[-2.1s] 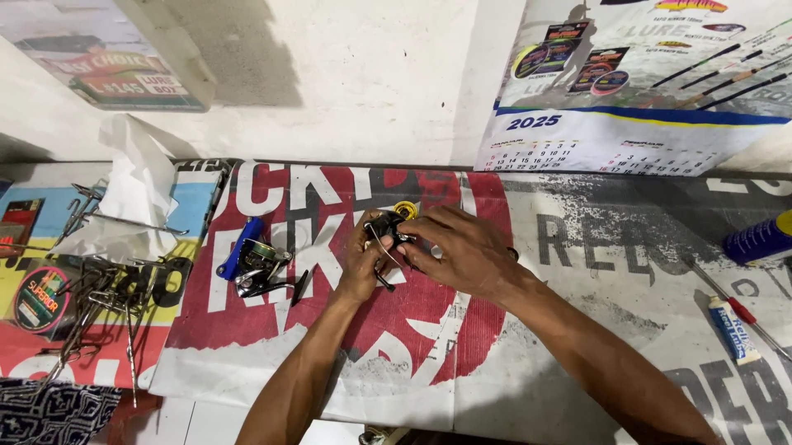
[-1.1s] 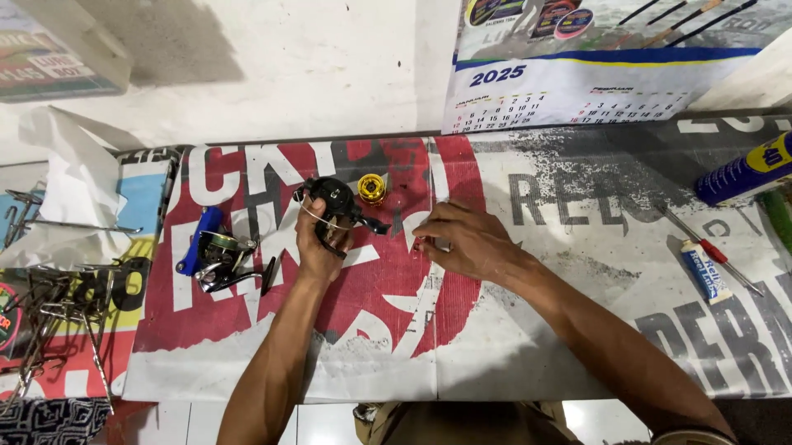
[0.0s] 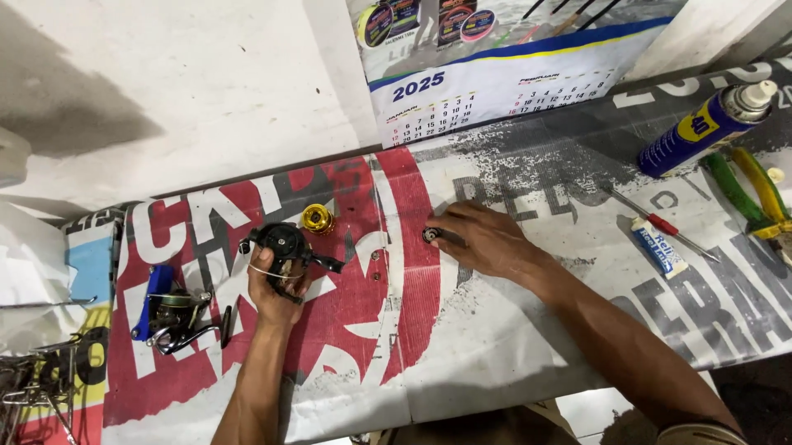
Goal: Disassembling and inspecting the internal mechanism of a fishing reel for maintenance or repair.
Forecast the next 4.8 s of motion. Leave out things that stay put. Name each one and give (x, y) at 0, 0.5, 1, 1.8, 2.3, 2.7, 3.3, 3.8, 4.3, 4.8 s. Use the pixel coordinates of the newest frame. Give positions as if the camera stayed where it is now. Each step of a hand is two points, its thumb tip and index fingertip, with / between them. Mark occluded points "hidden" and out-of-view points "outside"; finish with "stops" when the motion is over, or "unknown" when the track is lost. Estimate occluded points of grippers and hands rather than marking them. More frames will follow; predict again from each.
black spinning reel body: (283, 247) (286, 247) (275, 244) (277, 254) (265, 240) (239, 242) (232, 243) (244, 246) (245, 245) (251, 245)
left hand: (267, 255)/(281, 237) (269, 256)/(285, 245) (262, 251)/(273, 240) (268, 259)/(269, 240) (251, 255)/(272, 241) (219, 251)/(250, 229) (214, 253)/(247, 231) (222, 255)/(259, 234) (223, 255)/(264, 230) (230, 255)/(271, 226)
right hand: (431, 233)/(430, 221) (433, 239)/(420, 224) (432, 243)/(421, 227) (424, 252)/(413, 226) (429, 249)/(417, 224) (424, 238)/(413, 220) (326, 236)/(301, 200) (412, 253)/(414, 241) (439, 251)/(419, 224) (428, 246)/(419, 229)

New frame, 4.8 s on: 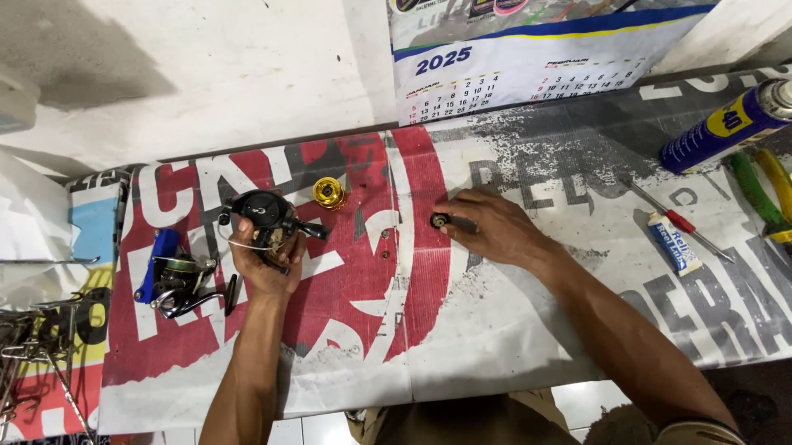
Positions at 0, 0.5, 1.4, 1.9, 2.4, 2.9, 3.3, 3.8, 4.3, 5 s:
black spinning reel body: (262, 214) (265, 217) (278, 220) (299, 224) (308, 225) (308, 221) stops
tiny metal bearing ring: (386, 234) (386, 234) (384, 235) (376, 232) (367, 228) (331, 218) (326, 221) hidden hidden hidden
left hand: (241, 222)/(283, 196) (241, 223)/(287, 202) (260, 227)/(283, 206) (291, 236)/(296, 212) (304, 230)/(305, 207) (302, 227)/(308, 209) (300, 225)/(307, 209) (300, 225)/(305, 209) (301, 225)/(308, 206) (305, 225)/(312, 209)
right hand: (443, 228)/(434, 210) (433, 234)/(425, 218) (390, 243)/(386, 238) (387, 239)/(389, 235) (372, 240)/(368, 233) (329, 219)/(318, 211) (324, 221)/(312, 214) (326, 220)/(309, 214) (319, 232)/(302, 221) (317, 230)/(300, 222)

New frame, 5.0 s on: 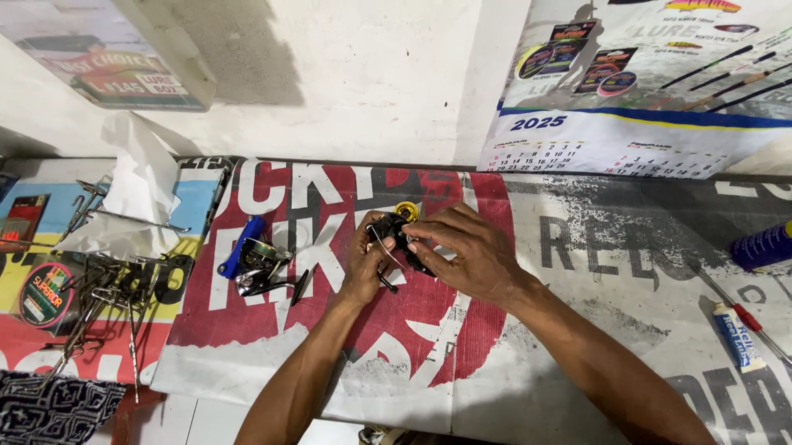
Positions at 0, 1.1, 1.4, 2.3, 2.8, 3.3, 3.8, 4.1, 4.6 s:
black spinning reel body: (389, 234) (395, 235) (384, 232) (367, 223) (364, 223) (360, 223) (359, 224) (358, 223) (336, 219)
tiny metal bearing ring: hidden hidden (446, 235) (455, 268) stops
left hand: (393, 238)/(398, 225) (397, 238)/(399, 222) (381, 234)/(375, 224) (356, 226)/(369, 221) (353, 224)/(370, 222) (346, 224)/(370, 225) (342, 221)/(370, 215) (338, 222)/(369, 218) (313, 230)/(357, 214)
right hand: (416, 243)/(405, 232) (421, 246)/(418, 237) (452, 239)/(450, 227) (501, 265)/(493, 246) (515, 275)/(506, 254) (506, 273)/(501, 249) (514, 276)/(504, 246) (533, 259)/(526, 259) (542, 247)/(536, 234)

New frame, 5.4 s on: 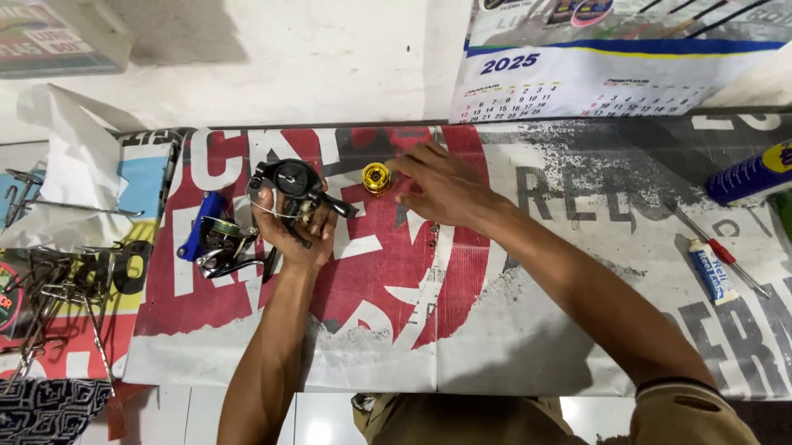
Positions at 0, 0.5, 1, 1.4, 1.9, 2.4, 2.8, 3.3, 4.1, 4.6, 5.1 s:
black spinning reel body: (293, 184) (297, 184) (293, 183) (295, 185) (297, 186) (318, 188) (314, 189) (300, 184) stops
left hand: (262, 189)/(304, 178) (273, 194)/(309, 172) (270, 192)/(306, 171) (273, 197)/(307, 179) (273, 192)/(309, 176) (295, 196)/(318, 179) (292, 200)/(320, 186) (279, 194)/(315, 178) stops
right hand: (400, 195)/(389, 169) (382, 199)/(375, 166) (390, 198)/(375, 173) (384, 198)/(378, 192) (381, 194)/(375, 183) (391, 201)/(383, 178) (471, 187)/(467, 174) (485, 229)/(474, 209) (478, 226)/(471, 210) (480, 221)/(468, 206) (482, 216)/(470, 197)

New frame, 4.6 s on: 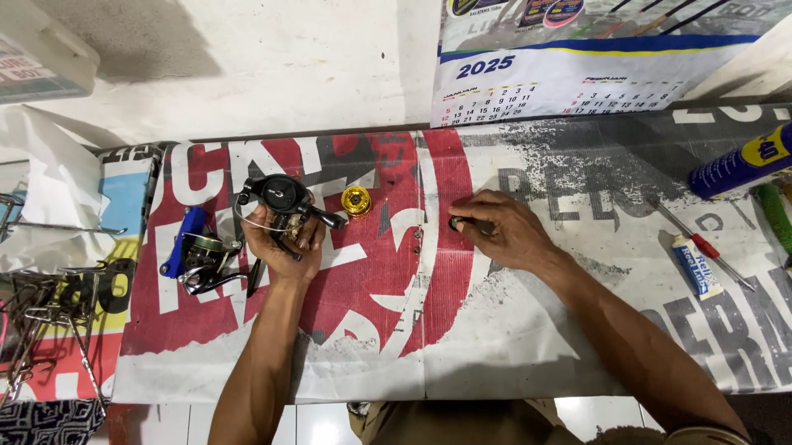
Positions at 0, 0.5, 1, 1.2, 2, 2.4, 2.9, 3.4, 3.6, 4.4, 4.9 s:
black spinning reel body: (282, 199) (282, 199) (285, 200) (285, 201) (288, 201) (297, 202) (314, 205) (328, 204) (324, 202) (317, 207) (326, 209)
left hand: (262, 214)/(295, 193) (261, 214)/(295, 193) (262, 211)/(297, 195) (263, 210)/(298, 192) (262, 209)/(298, 189) (273, 213)/(300, 202) (300, 223)/(309, 205) (325, 218)/(327, 219) (320, 223)/(316, 227) (295, 204)/(319, 212) (312, 209)/(326, 203)
right hand: (461, 227)/(448, 212) (461, 222)/(449, 203) (425, 239)/(413, 233) (423, 238)/(419, 239) (424, 254)/(417, 255) (427, 248)/(420, 244) (425, 256)/(418, 250) (427, 244)/(420, 246) (425, 245)/(423, 247) (416, 228)/(399, 215) (416, 249)/(401, 247)

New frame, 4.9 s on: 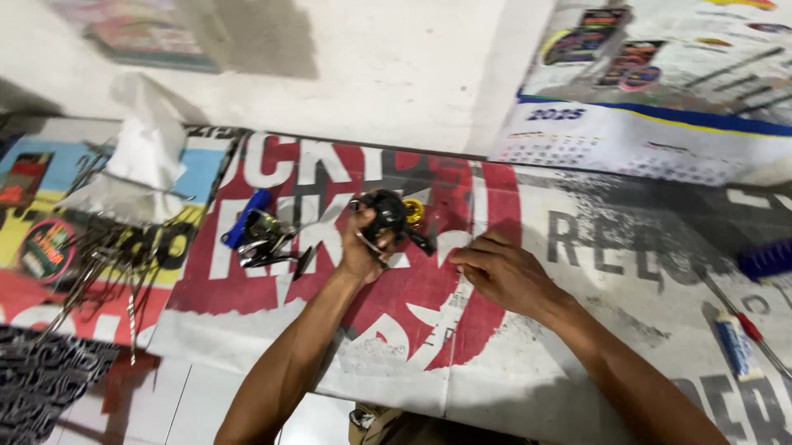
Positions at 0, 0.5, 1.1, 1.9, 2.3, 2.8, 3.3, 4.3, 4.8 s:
black spinning reel body: (385, 214) (405, 228) (440, 227) (380, 190) (390, 196) (403, 204) (395, 196) (405, 200) (412, 201)
left hand: (373, 211)/(385, 209) (401, 220)/(410, 207) (423, 210)/(434, 212) (355, 182)/(388, 182) (363, 182)/(390, 181) (377, 186)/(400, 198) (372, 186)/(400, 192) (382, 182)/(407, 197) (389, 177)/(415, 192)
right hand: (463, 268)/(449, 262) (426, 265)/(397, 225) (455, 262)/(456, 210) (473, 266)/(462, 253) (456, 265)/(457, 265) (472, 267)/(460, 263) (468, 274)/(457, 259) (509, 232)/(499, 222) (486, 252)/(472, 245)

